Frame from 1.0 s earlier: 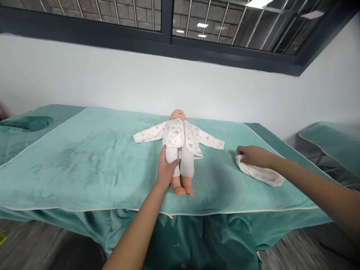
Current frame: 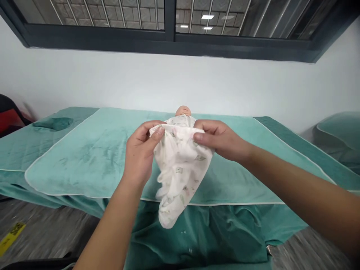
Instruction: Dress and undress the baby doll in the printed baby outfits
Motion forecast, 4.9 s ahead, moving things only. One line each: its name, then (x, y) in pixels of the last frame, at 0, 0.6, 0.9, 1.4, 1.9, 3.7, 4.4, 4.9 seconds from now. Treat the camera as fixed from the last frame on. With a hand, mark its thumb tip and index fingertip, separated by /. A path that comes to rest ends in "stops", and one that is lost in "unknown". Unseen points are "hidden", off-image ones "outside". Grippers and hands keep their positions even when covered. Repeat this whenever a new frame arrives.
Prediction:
baby doll: (183, 117) (183, 117) (183, 117) (183, 117) (183, 117) hidden (183, 131) (183, 131)
printed baby pants: (180, 167) (179, 187) (182, 181) (180, 193) (186, 193) (193, 166) (186, 159) (179, 160)
left hand: (165, 128)/(163, 129) (182, 168)/(180, 165) (171, 143)/(173, 137) (192, 175)/(187, 176) (183, 164)/(185, 167) (196, 151)/(195, 150) (192, 145)/(189, 147) (184, 139)/(184, 140)
right hand: (193, 136)/(202, 143) (197, 137)/(194, 140) (191, 153)/(185, 161) (189, 147)/(181, 149) (185, 156)/(181, 159) unknown

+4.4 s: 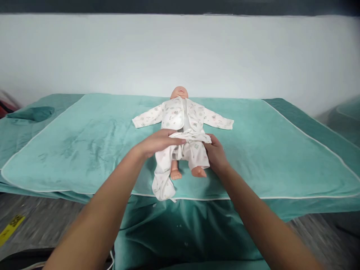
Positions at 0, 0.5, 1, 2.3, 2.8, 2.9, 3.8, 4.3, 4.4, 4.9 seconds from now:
baby doll: (184, 129) (184, 129) (184, 129) (178, 134) (177, 128) stops
printed baby pants: (179, 155) (170, 157) (169, 158) (177, 181) (174, 163) (174, 160) (173, 156) stops
left hand: (185, 139)/(183, 140) (175, 131)/(176, 131) (168, 136)/(170, 131) (160, 171)/(164, 172) (162, 139)/(162, 138) (164, 135)/(163, 133) (157, 141)/(154, 140) (158, 144)/(160, 138) (157, 137)/(160, 133) (153, 123)/(154, 124)
right hand: (201, 143)/(201, 139) (178, 145)/(178, 137) (173, 151)/(171, 147) (176, 164)/(178, 166) (175, 159)/(172, 153) (176, 155)/(174, 151) (175, 148)/(174, 146) (178, 143)/(181, 139) (183, 136)/(188, 133) (215, 124)/(217, 128)

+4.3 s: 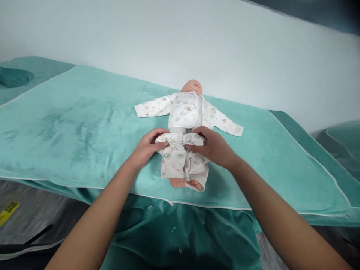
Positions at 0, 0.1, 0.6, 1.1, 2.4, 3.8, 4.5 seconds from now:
printed baby pants: (183, 158) (185, 159) (185, 159) (185, 160) (186, 158) (187, 151) (187, 149)
left hand: (167, 141)/(168, 134) (168, 132)/(169, 129) (163, 114)/(163, 117) (168, 138)/(168, 138) (178, 152)/(175, 145) (171, 124)/(170, 125) (173, 118)/(171, 120)
right hand: (191, 144)/(195, 139) (199, 137)/(203, 134) (232, 128)/(232, 133) (203, 148)/(203, 148) (199, 135)/(204, 138) (204, 131)/(205, 130) (206, 124)/(205, 129)

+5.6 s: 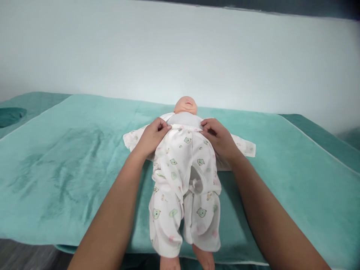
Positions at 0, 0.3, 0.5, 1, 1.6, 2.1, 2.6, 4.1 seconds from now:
left hand: (171, 127)/(167, 131) (168, 120)/(165, 123) (169, 125)/(166, 128) (164, 149)/(167, 138) (163, 154)/(163, 145) (166, 157)/(168, 153) unknown
right hand: (201, 132)/(206, 135) (200, 119)/(206, 123) (198, 122)/(204, 126) (207, 142)/(207, 143) (209, 156)/(205, 147) (210, 160)/(203, 148) (206, 154)/(202, 144) (198, 120)/(204, 123)

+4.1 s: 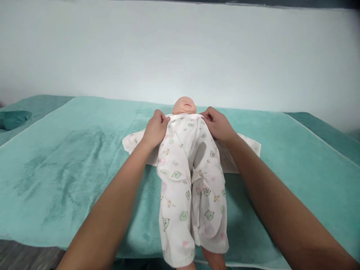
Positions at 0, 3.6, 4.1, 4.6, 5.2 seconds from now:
right hand: (199, 120)/(206, 123) (203, 151)/(198, 139) (202, 138)/(199, 129) unknown

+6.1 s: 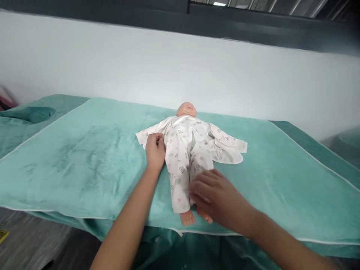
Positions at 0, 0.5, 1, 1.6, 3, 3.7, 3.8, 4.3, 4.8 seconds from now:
printed baby pants: (188, 159) (191, 163) (194, 174) (197, 168) (198, 175) stops
left hand: (161, 140)/(163, 137) (181, 230)/(177, 206) (175, 232)/(176, 222) (210, 221)/(218, 218) (167, 157)/(171, 153) (175, 158)/(178, 154) (174, 157)/(177, 156) (170, 166)/(170, 166) (148, 148)/(143, 145)
right hand: (194, 190)/(192, 192) (191, 207)/(190, 213) (212, 229)/(203, 224) (226, 225)/(220, 223) (211, 162)/(205, 160) (209, 169)/(205, 170) (209, 171)/(206, 173) (211, 171)/(210, 175) (218, 148)/(221, 141)

